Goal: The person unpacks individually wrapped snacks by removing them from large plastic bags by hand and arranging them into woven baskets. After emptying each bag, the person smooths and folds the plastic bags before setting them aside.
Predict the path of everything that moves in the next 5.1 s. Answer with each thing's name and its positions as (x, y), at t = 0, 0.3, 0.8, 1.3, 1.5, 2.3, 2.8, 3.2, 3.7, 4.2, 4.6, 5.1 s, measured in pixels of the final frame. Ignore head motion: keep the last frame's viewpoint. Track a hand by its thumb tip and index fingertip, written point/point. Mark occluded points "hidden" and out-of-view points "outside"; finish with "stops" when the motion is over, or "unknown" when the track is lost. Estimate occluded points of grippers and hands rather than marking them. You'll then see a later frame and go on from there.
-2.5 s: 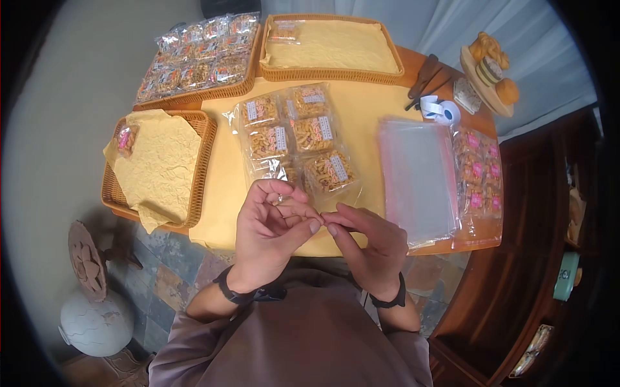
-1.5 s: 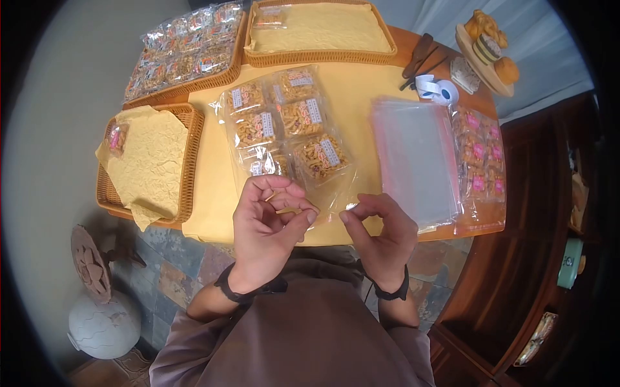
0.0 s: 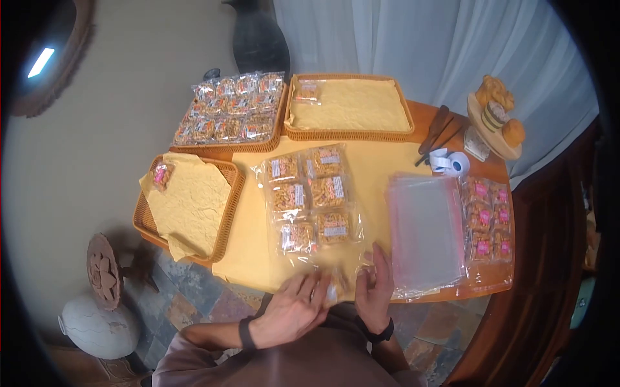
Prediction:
wrapped square golden snack: (331, 287) (315, 232) (313, 112) (315, 112) (314, 117) (315, 113) (312, 115) (303, 119) stops
left hand: (324, 311)/(329, 277) (301, 269)/(321, 214) (305, 118)/(312, 102) (313, 121)/(320, 103) (316, 119)/(315, 101) (327, 112)/(308, 106) (324, 111)/(302, 109) (329, 107)/(318, 92) (327, 115)/(312, 104) (303, 102)/(288, 95) (309, 114)/(300, 103) (325, 139)/(319, 126)
right hand: (364, 273)/(377, 245) (359, 272)/(373, 247) (357, 270)/(368, 252) (355, 271)/(364, 252) (356, 270)/(364, 252) (357, 269)/(362, 255) (356, 269)/(360, 255) (356, 269)/(360, 256) (355, 269)/(359, 256) (356, 273)/(368, 255) (227, 385)/(206, 323) (214, 371)/(182, 286)

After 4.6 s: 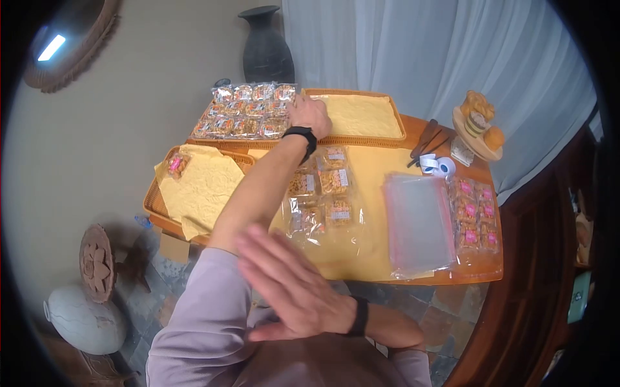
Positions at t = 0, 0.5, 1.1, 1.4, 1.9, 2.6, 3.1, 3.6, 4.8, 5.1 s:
wrapped square golden snack: (305, 221) (305, 221) (305, 221) (305, 221) (305, 221) (311, 236) (311, 275) (321, 120) (336, 108) (336, 107)
left hand: (321, 118)/(313, 109) (334, 138)/(329, 128) (324, 161)/(317, 148) (318, 190)/(319, 180) (304, 292)/(316, 278) (326, 255)/(326, 230) (313, 292)/(326, 275) (331, 132)/(325, 123) (348, 110)/(328, 99) (348, 109)/(328, 101)
right hand: (251, 335)/(245, 255) (235, 325)/(213, 236) (339, 271)/(351, 203) (319, 351)/(270, 321) (354, 306)/(365, 247) (340, 257)/(355, 232) (365, 252)/(371, 238) (355, 253)/(358, 246) stops

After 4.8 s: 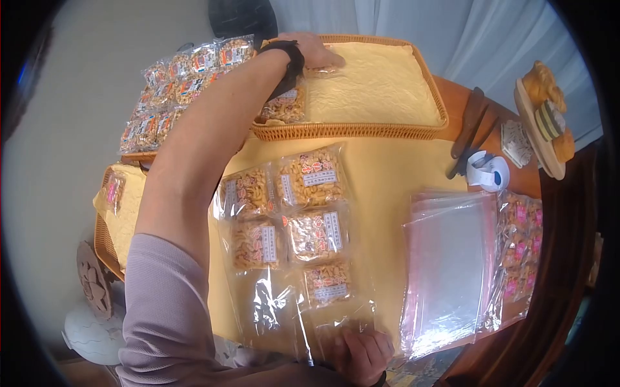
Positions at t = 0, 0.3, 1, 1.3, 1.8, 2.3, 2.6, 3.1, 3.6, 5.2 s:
large clear plastic bag of snacks: (293, 256) (293, 255) (298, 262) (297, 255) (307, 266) (311, 269) (309, 268) (304, 270) (305, 260) (305, 258)
wrapped square golden snack: (326, 283) (326, 283) (326, 283) (326, 283) (330, 287) (331, 324) (324, 372) (337, 106) (325, 92) (323, 98)
left hand: (345, 67)/(311, 51) (345, 66)/(311, 54) (290, 164)/(273, 123) (306, 382)/(312, 373) (328, 322)/(341, 294) (329, 345)/(340, 319) (312, 379)/(339, 356) (339, 151)/(340, 77) (316, 107)/(333, 86) (385, 198)/(357, 73)
right hand: (342, 338)/(348, 331) (342, 339)/(349, 332) (345, 338)/(347, 336) (349, 338)/(354, 334) (359, 345)/(370, 338) (363, 347)/(370, 341) (368, 349)/(377, 344) (367, 347)/(376, 348) (360, 346)/(360, 344) (356, 347)/(354, 344)

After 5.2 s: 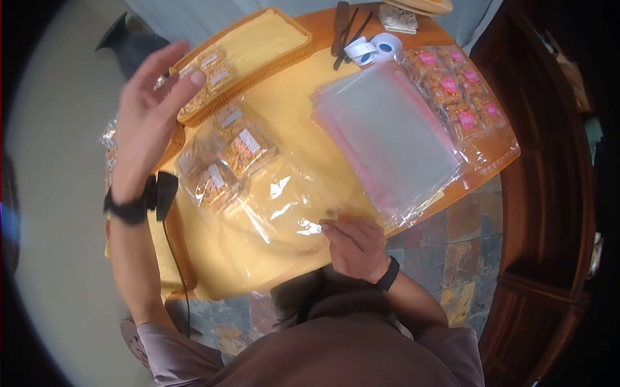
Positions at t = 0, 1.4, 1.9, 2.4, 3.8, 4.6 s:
right hand: (336, 235)/(325, 228) (524, 296)/(526, 296) (521, 293)/(518, 296) (515, 282)/(509, 286) outside (310, 296)/(291, 275)

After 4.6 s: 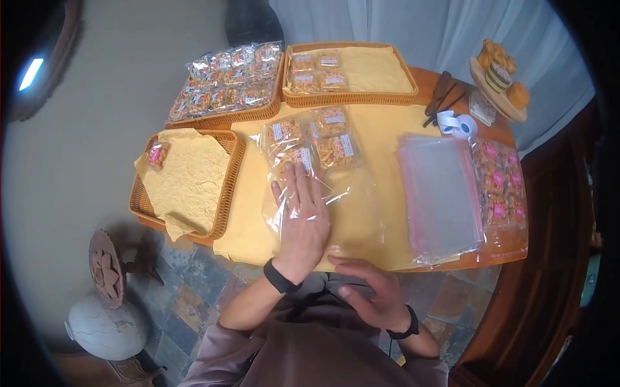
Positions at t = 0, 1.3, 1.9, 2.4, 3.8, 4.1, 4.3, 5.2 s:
wrapped square golden snack: (296, 163) (303, 173) (339, 235) (333, 273) hidden (280, 197) (313, 145) (349, 41)
left hand: (312, 206)/(308, 170) (311, 211)/(321, 176) (328, 260)/(349, 233) (322, 295)/(345, 257) (275, 267)/(278, 212) (282, 238)/(281, 156) (310, 172)/(314, 110) (358, 51)/(348, 38)
right hand: (343, 287)/(339, 262) (422, 308)/(391, 317) (461, 232)/(450, 246) (453, 204)/(444, 208) (393, 184)/(379, 194) (444, 137)/(446, 152) (446, 139)/(446, 155) (381, 236)/(387, 228)

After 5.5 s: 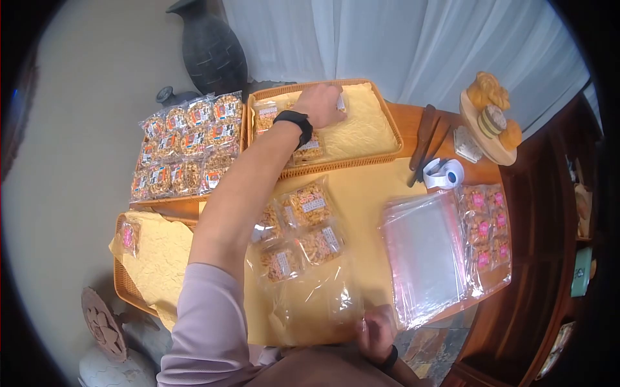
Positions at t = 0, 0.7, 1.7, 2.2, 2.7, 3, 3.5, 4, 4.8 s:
left hand: (343, 113)/(336, 94) (345, 106)/(327, 94) (341, 120)/(330, 104) (313, 195)/(310, 160) outside outside outside outside outside

